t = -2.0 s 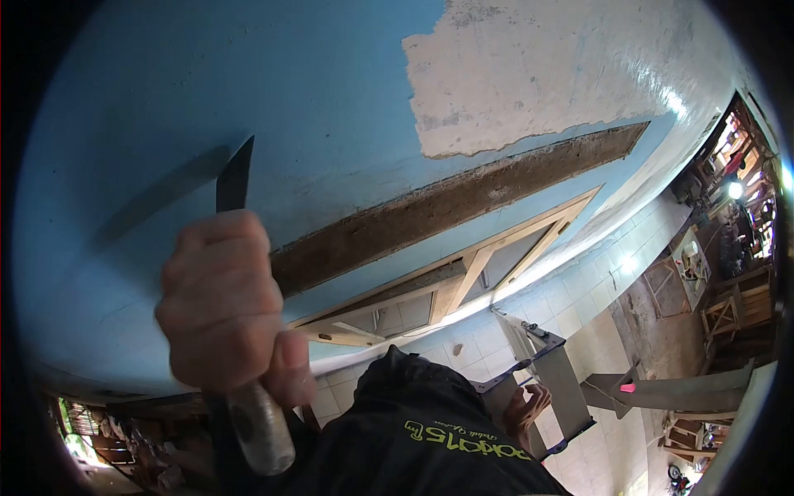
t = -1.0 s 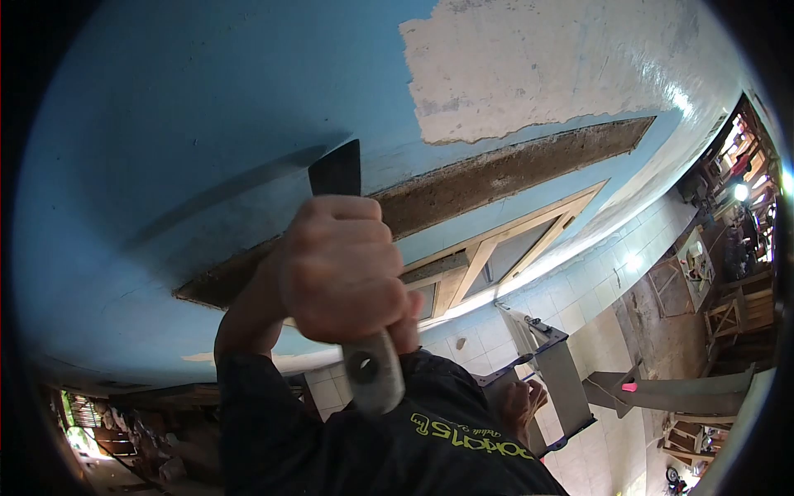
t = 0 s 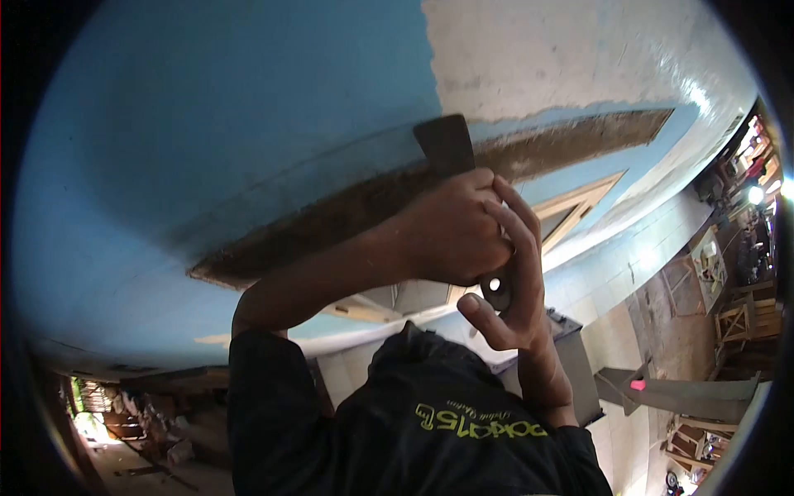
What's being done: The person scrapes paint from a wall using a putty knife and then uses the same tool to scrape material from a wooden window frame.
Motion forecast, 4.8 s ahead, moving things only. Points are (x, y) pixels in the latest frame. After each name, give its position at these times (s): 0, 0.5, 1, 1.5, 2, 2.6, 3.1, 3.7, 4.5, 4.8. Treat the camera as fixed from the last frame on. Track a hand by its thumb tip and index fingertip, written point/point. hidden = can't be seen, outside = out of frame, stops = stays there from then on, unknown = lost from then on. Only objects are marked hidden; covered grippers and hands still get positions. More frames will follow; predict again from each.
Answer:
dark metal putty knife: (453, 161) (437, 169) (429, 175) (431, 160) (428, 182) (425, 168) (419, 157) (409, 177) (384, 153) (381, 174)
left hand: (485, 254)/(476, 251) (477, 251)/(472, 248) (473, 246)/(469, 243) (476, 240)/(468, 241) (473, 247)/(467, 246) (469, 245)/(460, 247) (466, 238)/(456, 238) (454, 246)/(445, 245) (441, 240)/(430, 244) (435, 247)/(422, 253)
right hand: (463, 293)/(492, 205) (442, 279)/(476, 208) (437, 280)/(469, 217) (441, 271)/(471, 208) (437, 277)/(466, 218) (438, 275)/(466, 212) (435, 265)/(464, 199) (420, 274)/(451, 209) (399, 271)/(428, 203) (400, 279)/(422, 215)

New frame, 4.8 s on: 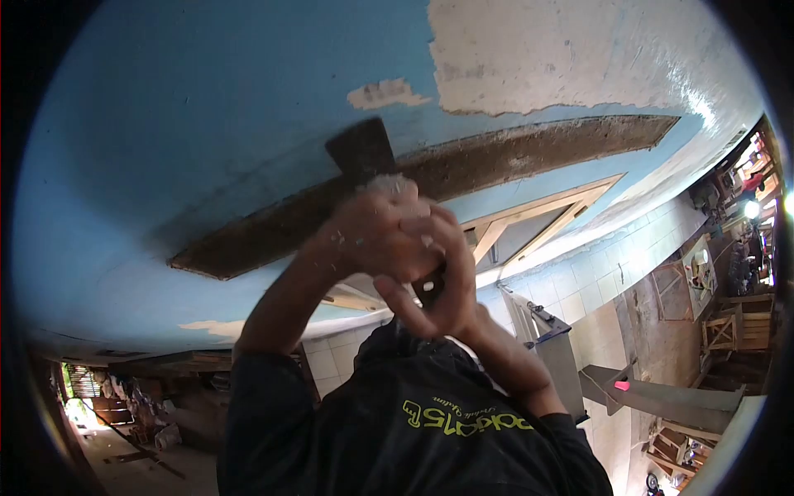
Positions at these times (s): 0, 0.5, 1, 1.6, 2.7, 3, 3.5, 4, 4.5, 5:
dark metal putty knife: (370, 166) (356, 143) (352, 174) (331, 150) (316, 143) (325, 138) (319, 112) (347, 133) (364, 135) (381, 105)
left hand: (424, 246)/(410, 252) (419, 234)/(401, 242) (414, 252)/(399, 253) (408, 235)/(395, 231) (401, 230)/(391, 225) (402, 236)/(392, 230) (406, 217)/(390, 214) (414, 237)/(403, 233) (423, 232)/(416, 226) (434, 219)/(428, 212)
right hand: (385, 280)/(412, 213) (373, 275)/(405, 201) (371, 286)/(394, 214) (362, 282)/(382, 207) (356, 286)/(378, 203) (358, 287)/(384, 201) (357, 277)/(390, 178) (371, 281)/(407, 193) (383, 273)/(419, 190) (396, 262)/(440, 171)

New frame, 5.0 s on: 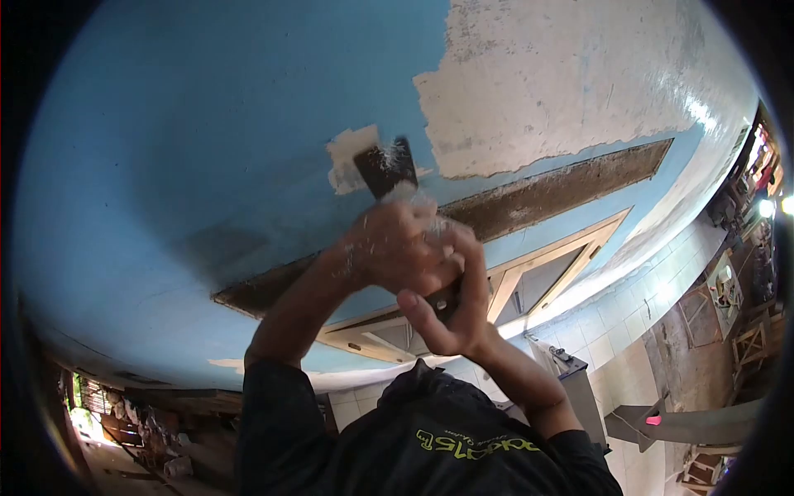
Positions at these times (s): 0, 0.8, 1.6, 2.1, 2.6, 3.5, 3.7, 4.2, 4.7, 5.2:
dark metal putty knife: (392, 177) (411, 162) (426, 150) (430, 193) (433, 204) (433, 207) (438, 199) (436, 209) (437, 200) (415, 168)
left hand: (439, 266)/(433, 260) (455, 262)/(445, 255) (473, 254)/(467, 242) (475, 274)/(468, 265) (471, 290)/(467, 279) (478, 277)/(471, 268) (474, 286)/(471, 277) (476, 286)/(471, 280) (483, 282)/(477, 273) (466, 270)/(459, 262)
right hand: (406, 298)/(437, 227) (426, 290)/(453, 226) (446, 279)/(474, 208) (446, 299)/(470, 241) (451, 308)/(473, 251) (453, 301)/(475, 243) (463, 304)/(480, 247) (464, 302)/(481, 251) (465, 303)/(482, 246) (427, 310)/(468, 229)

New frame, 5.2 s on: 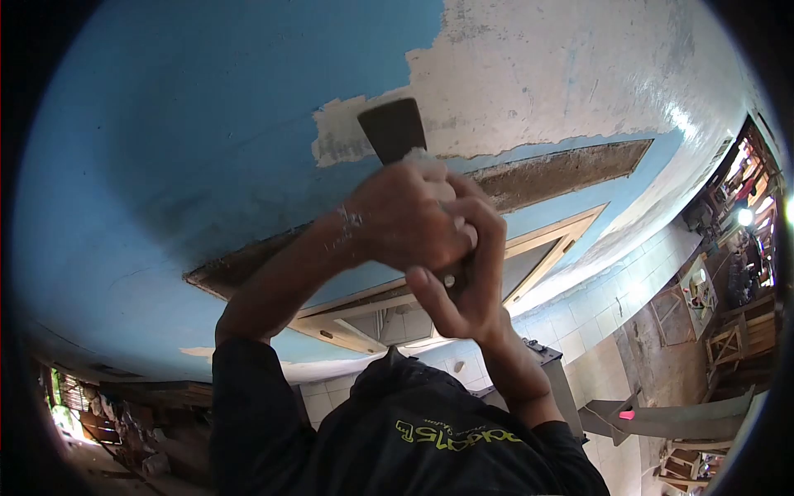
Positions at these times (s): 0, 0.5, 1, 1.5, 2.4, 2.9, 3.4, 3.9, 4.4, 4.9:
dark metal putty knife: (401, 141) (386, 129) (377, 120) (370, 115) (348, 104) (361, 126) (366, 64) (369, 90) (393, 132) (412, 91)
left hand: (447, 247)/(441, 238) (434, 232)/(430, 219) (428, 226)/(422, 219) (426, 222)/(418, 211) (415, 221)/(403, 212) (417, 218)/(414, 202) (429, 183)/(423, 171) (426, 195)/(427, 182) (432, 226)/(428, 220) (453, 212)/(446, 202)
right hand: (409, 283)/(452, 201) (384, 256)/(400, 179) (382, 256)/(398, 177) (370, 262)/(387, 175) (366, 253)/(371, 170) (376, 254)/(382, 175) (383, 223)/(395, 127) (391, 234)/(398, 146) (410, 254)/(418, 181) (434, 227)/(443, 160)

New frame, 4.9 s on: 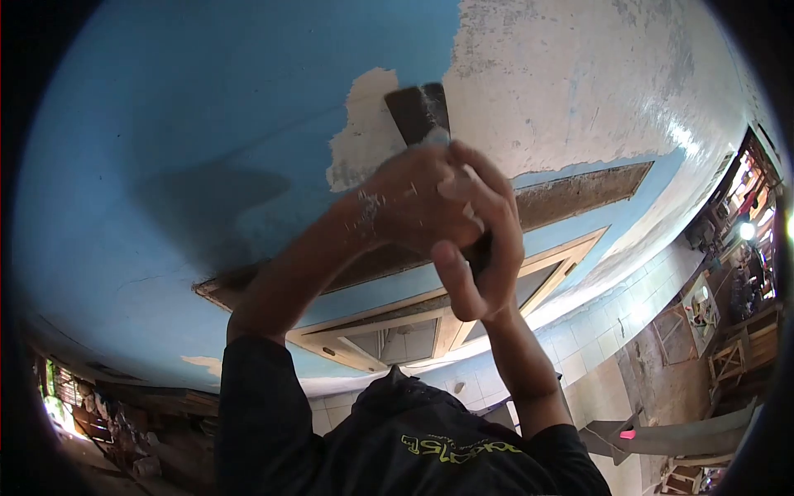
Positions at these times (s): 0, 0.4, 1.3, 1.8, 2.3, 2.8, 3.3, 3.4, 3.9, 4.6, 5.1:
dark metal putty knife: (423, 124) (420, 109) (406, 127) (437, 115) (441, 82) (443, 120) (455, 90) (457, 84) (428, 108) (405, 111) (399, 65)
left hand: (458, 239)/(452, 229) (464, 229)/(450, 221) (457, 227)/(449, 217) (475, 234)/(466, 221) (486, 214)/(473, 199) (483, 222)/(471, 206) (500, 216)/(487, 195) (504, 211)/(489, 192) (477, 209)/(462, 194) (460, 209)/(449, 201) (463, 197)/(456, 184)
right hand: (440, 254)/(450, 193) (447, 242)/(449, 168) (423, 240)/(435, 172) (457, 239)/(467, 169) (466, 215)/(477, 142) (458, 231)/(473, 162) (483, 215)/(495, 141) (486, 216)/(496, 141) (443, 227)/(461, 156) (427, 237)/(435, 156) (425, 214)/(431, 122)

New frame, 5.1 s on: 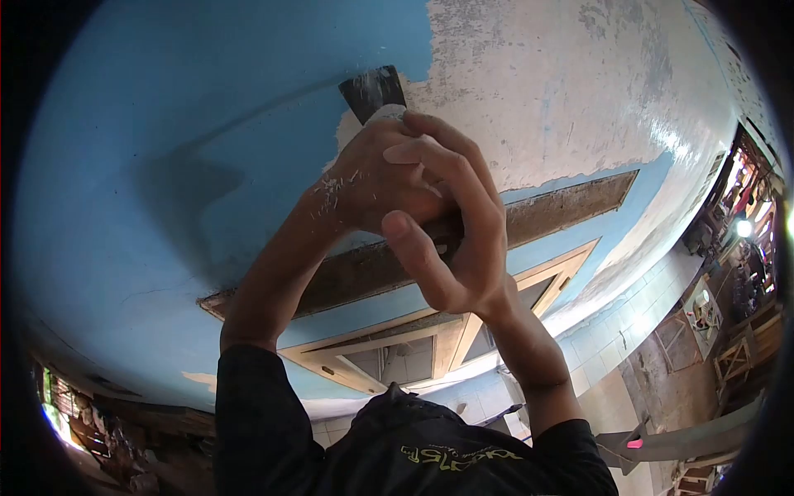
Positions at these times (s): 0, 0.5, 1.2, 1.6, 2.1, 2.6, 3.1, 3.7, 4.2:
dark metal putty knife: (378, 102) (417, 161) (477, 369) (447, 368) (399, 360) (370, 374) (365, 374) (378, 368) (405, 365)
left hand: (441, 213)/(433, 202) (469, 266)/(466, 252) (483, 375)/(474, 368) (455, 377)/(450, 375) (415, 366)/(399, 364) (382, 370)/(373, 379) (380, 371)/(370, 379) (388, 372)/(378, 380) (417, 368)/(412, 364)
right hand: (400, 225)/(402, 150) (438, 273)/(449, 209) (404, 379)/(394, 360) (465, 361)/(473, 349) unknown

